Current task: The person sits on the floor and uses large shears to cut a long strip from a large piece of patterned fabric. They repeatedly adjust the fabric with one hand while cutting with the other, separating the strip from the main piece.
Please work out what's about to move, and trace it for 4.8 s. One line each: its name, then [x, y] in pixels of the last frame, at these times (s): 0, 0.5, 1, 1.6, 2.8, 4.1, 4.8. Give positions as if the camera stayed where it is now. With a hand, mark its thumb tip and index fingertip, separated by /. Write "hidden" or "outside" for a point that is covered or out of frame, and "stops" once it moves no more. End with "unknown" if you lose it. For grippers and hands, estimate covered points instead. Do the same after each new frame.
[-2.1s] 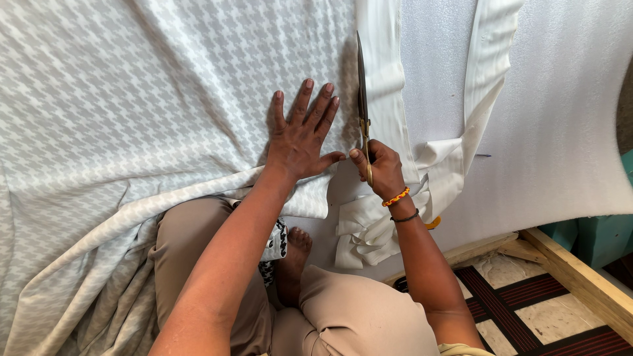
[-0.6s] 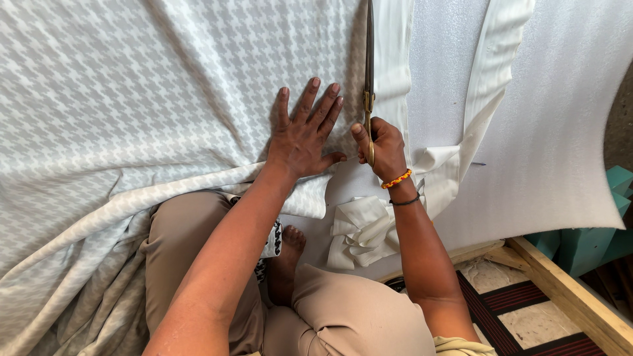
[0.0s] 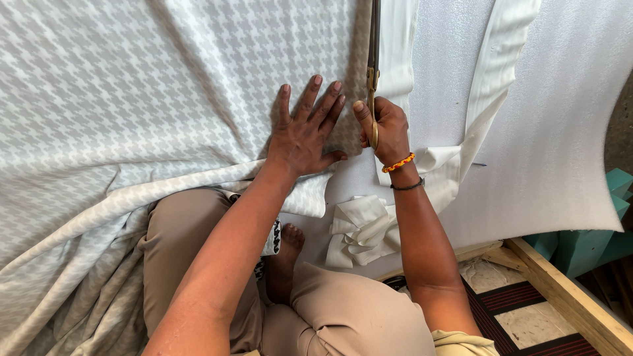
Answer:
large brass-handled shears: [373, 76] [374, 55] [373, 55] [376, 27] [377, 5] [383, 6] outside
right hand: [356, 102]/[362, 120] [358, 81]/[362, 102] [357, 82]/[362, 103] [359, 51]/[364, 78] [365, 25]/[365, 54] outside/[372, 19] outside

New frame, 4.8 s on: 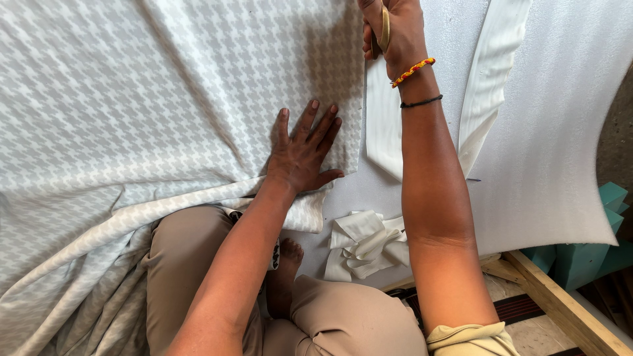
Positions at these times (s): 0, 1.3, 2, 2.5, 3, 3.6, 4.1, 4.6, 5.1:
large brass-handled shears: [383, 22] [385, 8] [416, 62] [403, 36] [424, 83] [415, 207] [361, 178] [366, 148] [377, 153]
large houndstooth fabric: [172, 140] [172, 140] [172, 140] outside outside outside outside outside outside
long white fabric strip: [383, 129] [383, 129] [391, 61] [389, 37] [402, 56] [353, 163] [357, 182] [339, 147] [338, 151]
left hand: [344, 176]/[338, 120] [343, 176]/[338, 118] [312, 139]/[300, 97] [11, 140]/outside outside [12, 263]/outside [254, 108]/[246, 73] [261, 181]/[265, 175] [297, 119]/[291, 112]
right hand: outside/[367, 20] outside/[369, 9] [381, 93]/[409, 99] [376, 77]/[396, 84] [404, 125]/[416, 122] [402, 233]/[411, 230] [341, 209]/[344, 207] [345, 171]/[365, 177] [358, 172]/[375, 180]

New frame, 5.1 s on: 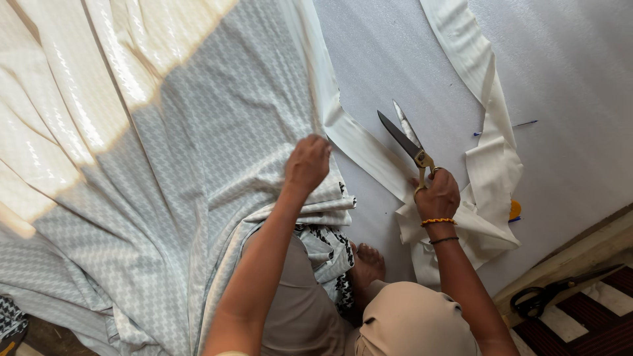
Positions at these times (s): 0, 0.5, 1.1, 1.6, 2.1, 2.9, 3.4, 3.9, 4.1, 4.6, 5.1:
large brass-handled shears: [420, 155] [438, 177] [385, 193] [366, 185] [361, 173] [361, 164] [361, 164] [361, 165] [357, 154] [355, 149] [347, 135]
large houndstooth fabric: [166, 173] [185, 161] [195, 186] [221, 222] stops
long white fabric strip: [374, 161] [389, 175] [360, 151] stops
left hand: [333, 150]/[328, 148] [350, 117]/[358, 115] [350, 173]/[333, 147] [345, 176]/[338, 163] [346, 173]/[340, 165] [344, 170]/[342, 164] [343, 169]/[344, 161] stops
right hand: [412, 179]/[431, 180] [424, 203]/[438, 207] [385, 222]/[393, 229] [364, 210]/[375, 218] [355, 199]/[373, 209] [355, 190]/[371, 200] [358, 187]/[371, 198] [357, 187]/[370, 199] [353, 177]/[365, 188] [350, 171]/[365, 184] [344, 156]/[359, 171]

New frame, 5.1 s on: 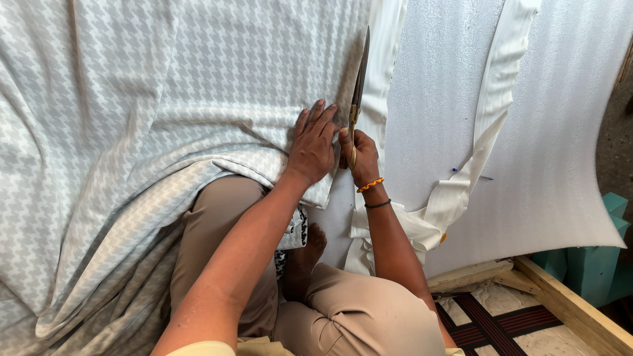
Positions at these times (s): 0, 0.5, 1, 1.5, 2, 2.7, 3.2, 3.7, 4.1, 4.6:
large brass-handled shears: [354, 109] [354, 106] [362, 138] [359, 106] [358, 91] [356, 86] [359, 71] [360, 59] [365, 38] [365, 34]
left hand: [330, 136]/[335, 132] [332, 137]/[336, 131] [350, 157]/[357, 130] [341, 184]/[353, 154] [341, 194]/[351, 151] [334, 207]/[348, 156] stops
right hand: [343, 129]/[344, 149] [342, 126]/[341, 144] [359, 159]/[356, 174] [351, 129]/[347, 143] [349, 112]/[346, 132] [346, 105]/[345, 126] [348, 89]/[346, 114] [349, 79]/[347, 105] [358, 55]/[351, 85] [357, 51]/[351, 80]

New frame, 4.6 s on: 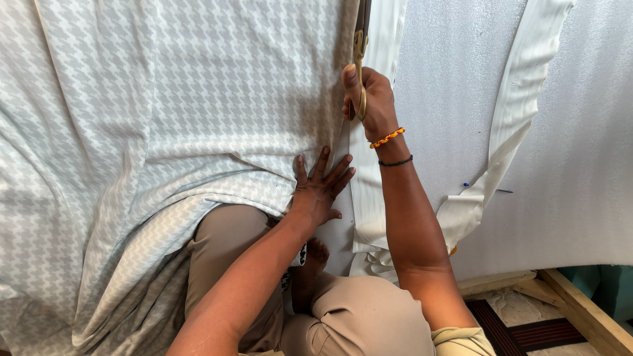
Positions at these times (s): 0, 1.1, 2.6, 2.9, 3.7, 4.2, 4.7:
large brass-handled shears: [360, 44] [365, 24] [371, 0] outside outside outside outside
right hand: [350, 66]/[348, 91] [355, 46]/[355, 76] outside/[360, 19] outside/[362, 14] outside outside outside

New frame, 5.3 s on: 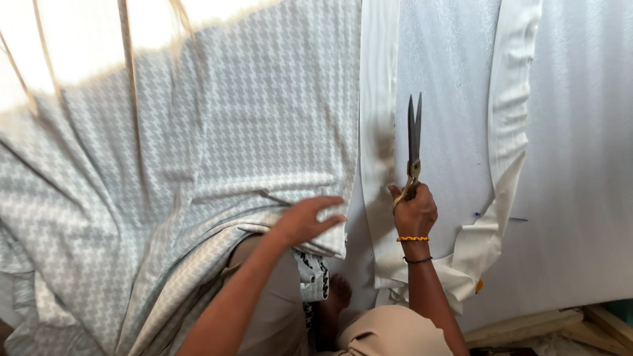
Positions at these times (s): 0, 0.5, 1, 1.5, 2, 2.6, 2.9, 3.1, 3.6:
large brass-handled shears: [413, 166] [402, 164] [479, 213] [531, 241] [452, 176] [443, 186] [435, 196] [478, 170] [488, 173]
large houndstooth fabric: [183, 173] [128, 119] [113, 132] [106, 136] [97, 99] [118, 143] [126, 113] [132, 103] [147, 111]
long white fabric strip: [378, 153] [384, 161] [421, 166] [433, 179] [399, 151] [395, 142] [389, 158] [386, 164] [370, 121]
left hand: [333, 221]/[332, 193] [168, 203]/[160, 199] [190, 258]/[190, 251] [194, 228]/[188, 212] [287, 193]/[283, 182] [350, 257]/[351, 235] [192, 152]/[157, 142] [185, 165]/[170, 166] [176, 188]/[160, 184]
right hand: [389, 184]/[408, 192] [380, 180]/[395, 188] [447, 226]/[456, 226] [499, 248]/[512, 255] [426, 180]/[443, 185] [417, 194]/[428, 200] [410, 200]/[423, 208] [439, 180]/[457, 191] [374, 118]/[397, 111]

